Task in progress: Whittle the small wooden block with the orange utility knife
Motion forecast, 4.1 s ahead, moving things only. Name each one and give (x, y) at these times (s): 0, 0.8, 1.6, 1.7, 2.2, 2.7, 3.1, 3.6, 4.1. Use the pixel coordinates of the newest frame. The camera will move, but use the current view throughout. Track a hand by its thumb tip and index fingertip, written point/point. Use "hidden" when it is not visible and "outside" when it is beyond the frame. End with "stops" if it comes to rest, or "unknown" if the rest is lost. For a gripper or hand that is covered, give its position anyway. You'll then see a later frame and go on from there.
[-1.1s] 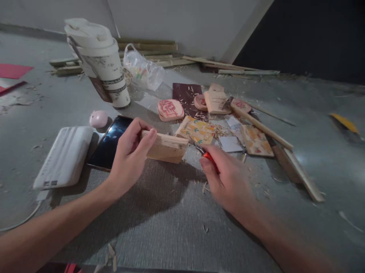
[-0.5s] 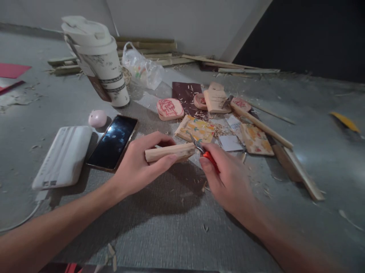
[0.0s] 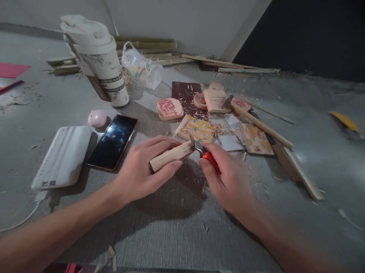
small wooden block: (172, 155) (176, 158) (177, 157) (178, 157) (178, 157) (178, 156) (179, 155) (181, 165) (180, 162)
orange utility knife: (206, 155) (200, 163) (192, 170) (193, 171) (195, 167) (196, 165) (199, 161) (236, 130) (211, 146)
left hand: (181, 161)/(185, 148) (180, 173)/(171, 166) (177, 173)/(157, 181) (177, 173)/(157, 181) (176, 174)/(159, 181) (175, 174)/(162, 178) (175, 171)/(159, 181) (175, 176)/(158, 186) (190, 189)/(165, 178)
right hand: (201, 159)/(196, 150) (193, 168)/(198, 171) (195, 173)/(203, 183) (195, 172)/(204, 183) (200, 168)/(204, 178) (201, 168)/(202, 170) (205, 168)/(205, 167) (230, 131)/(224, 138) (215, 145)/(211, 155)

